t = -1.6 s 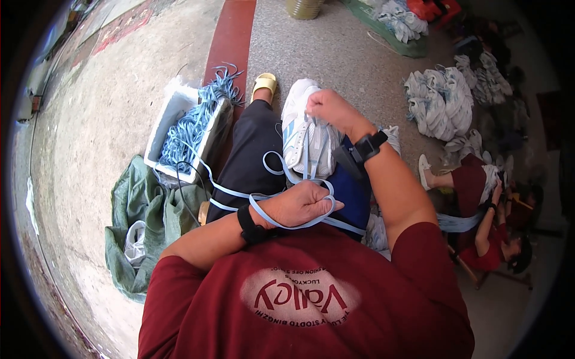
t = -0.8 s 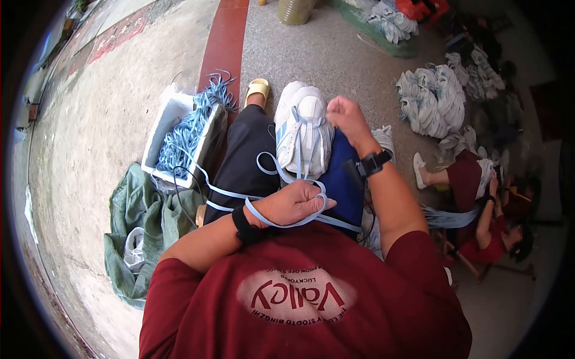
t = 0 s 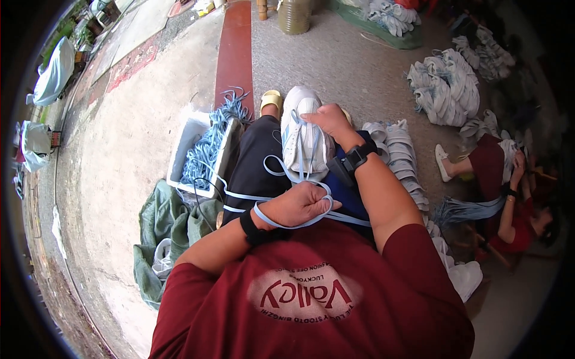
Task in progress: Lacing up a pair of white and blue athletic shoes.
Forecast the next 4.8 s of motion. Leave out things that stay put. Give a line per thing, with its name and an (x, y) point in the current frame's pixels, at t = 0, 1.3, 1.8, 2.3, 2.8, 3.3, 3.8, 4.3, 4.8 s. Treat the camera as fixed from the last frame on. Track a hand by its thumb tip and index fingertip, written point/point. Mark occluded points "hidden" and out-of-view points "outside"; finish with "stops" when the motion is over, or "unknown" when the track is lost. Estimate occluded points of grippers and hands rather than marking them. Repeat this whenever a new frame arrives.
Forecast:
light blue shoelace: (300, 135) (319, 146) (305, 127) (308, 128) stops
left hand: (335, 202)/(312, 209) (292, 251)/(288, 239) (175, 196)/(180, 204) (293, 130)/(287, 128) (280, 145)/(280, 144) (190, 154)/(191, 155) (170, 195)/(169, 194) (122, 224)/(123, 224) (238, 145)/(239, 151)
right hand: (305, 116)/(312, 122) (353, 157)/(356, 165) (389, 194)/(395, 197) (322, 147)/(323, 134) (324, 136)/(325, 129) (400, 154)/(399, 152) (451, 186)/(452, 190) (476, 238)/(475, 240) (367, 173)/(372, 176)

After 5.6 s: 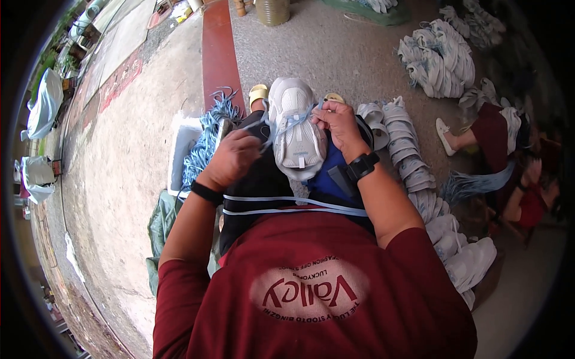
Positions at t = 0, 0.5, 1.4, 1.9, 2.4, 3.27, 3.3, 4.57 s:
light blue shoelace: (296, 119) (291, 124) (312, 110) (287, 120) (291, 123) (284, 114) (284, 115) (322, 110)
left hand: (257, 155)/(255, 154) (219, 137)/(219, 142) (306, 124)/(302, 125) (263, 127)/(263, 130) (282, 120)/(279, 120) (278, 119)/(275, 118) (278, 121)/(274, 121) (282, 122)/(281, 122)
right hand: (314, 110)/(318, 114) (306, 117)/(314, 120) (308, 120)/(308, 122) (303, 125)/(303, 122) (298, 131)/(295, 121) (288, 127)/(287, 126) stops

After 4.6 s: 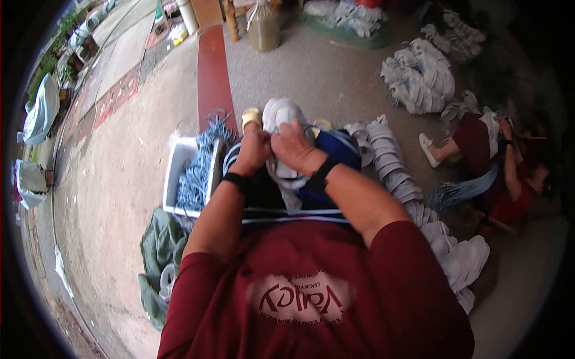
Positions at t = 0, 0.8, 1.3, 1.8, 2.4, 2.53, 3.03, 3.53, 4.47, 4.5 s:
light blue shoelace: (307, 128) (284, 140) stops
left hand: (272, 141)/(271, 141) (249, 153)/(249, 153) (201, 177)/(204, 174) (275, 137)/(272, 133) (279, 144)/(278, 146) (283, 150)/(281, 149) (281, 149)/(278, 150) (275, 130)/(275, 130) (279, 140)/(273, 144) (279, 141)/(272, 144)
right hand: (277, 143)/(278, 144) (394, 140)/(395, 138) (367, 147)/(365, 141) (302, 134)/(302, 134) (301, 136)/(309, 142) (302, 137)/(309, 143) (300, 137)/(310, 144) (298, 142)/(306, 145) (298, 136)/(303, 144) (298, 135)/(304, 144)

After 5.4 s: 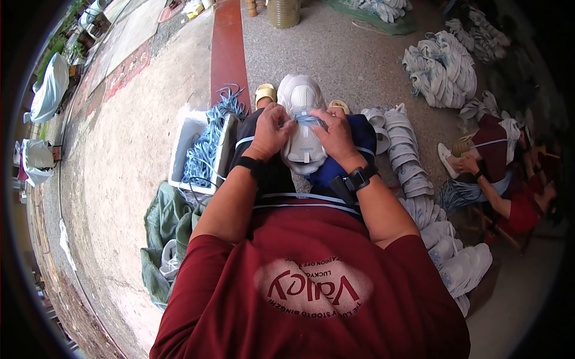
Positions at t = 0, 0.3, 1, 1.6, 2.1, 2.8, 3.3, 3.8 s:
left hand: (293, 123)/(286, 122) (293, 127)/(285, 125) (294, 118)/(284, 115) (238, 128)/(231, 138) (277, 156)/(277, 135) (288, 147)/(283, 130) (278, 119)/(276, 118) (287, 131)/(286, 123)
right hand: (313, 128)/(313, 112) (313, 125)/(312, 115) (321, 114)/(324, 119) (365, 127)/(367, 125) (324, 129)/(324, 111) (314, 132)/(315, 113) (336, 122)/(336, 121) (346, 132)/(344, 130)

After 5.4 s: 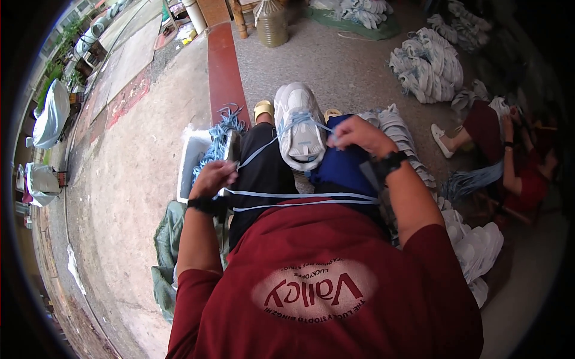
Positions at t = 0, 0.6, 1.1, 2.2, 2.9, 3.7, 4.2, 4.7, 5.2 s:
light blue shoelace: (301, 118) (299, 118) (297, 118) (297, 116) (293, 117) (288, 119) (288, 120) (314, 119) (298, 124)
left hand: (232, 166)/(234, 171) (277, 127)/(277, 129) (279, 130)/(279, 132) (277, 123)/(277, 121) (287, 119)/(284, 120) (294, 134)/(289, 134) (287, 130)/(286, 131) (304, 128)/(299, 128) (166, 199)/(162, 196)
right hand: (338, 143)/(340, 143) (312, 117)/(315, 118) (316, 116)/(317, 117) (315, 124)/(315, 123) (300, 125)/(296, 123) (297, 125)/(295, 125) (302, 130)/(303, 130) (325, 120)/(325, 126) (447, 152)/(448, 157)

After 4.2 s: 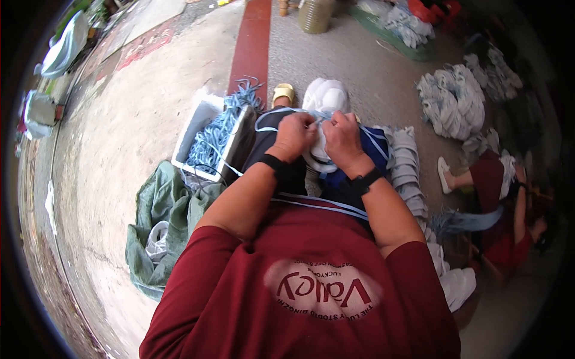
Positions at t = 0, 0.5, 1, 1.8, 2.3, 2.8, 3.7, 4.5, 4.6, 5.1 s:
light blue shoelace: (319, 115) (347, 123) (328, 122) (329, 119) (330, 120) (330, 119) (327, 119) (338, 122) (330, 121) (330, 121)
left hand: (314, 125)/(312, 125) (332, 128)/(327, 126) (164, 159)/(161, 155) (308, 106)/(309, 107) (316, 118)/(312, 123) (306, 112)/(302, 115) (296, 102)/(303, 101) (238, 116)/(236, 117) (243, 122)/(242, 125) (201, 143)/(201, 142)
right hand: (330, 130)/(331, 130) (360, 129)/(358, 135) (452, 193)/(452, 197) (348, 117)/(349, 118) (348, 125)/(355, 126) (350, 129)/(352, 129) (339, 114)/(336, 120) (413, 161)/(415, 159) (408, 157)/(408, 156) (433, 183)/(432, 183)

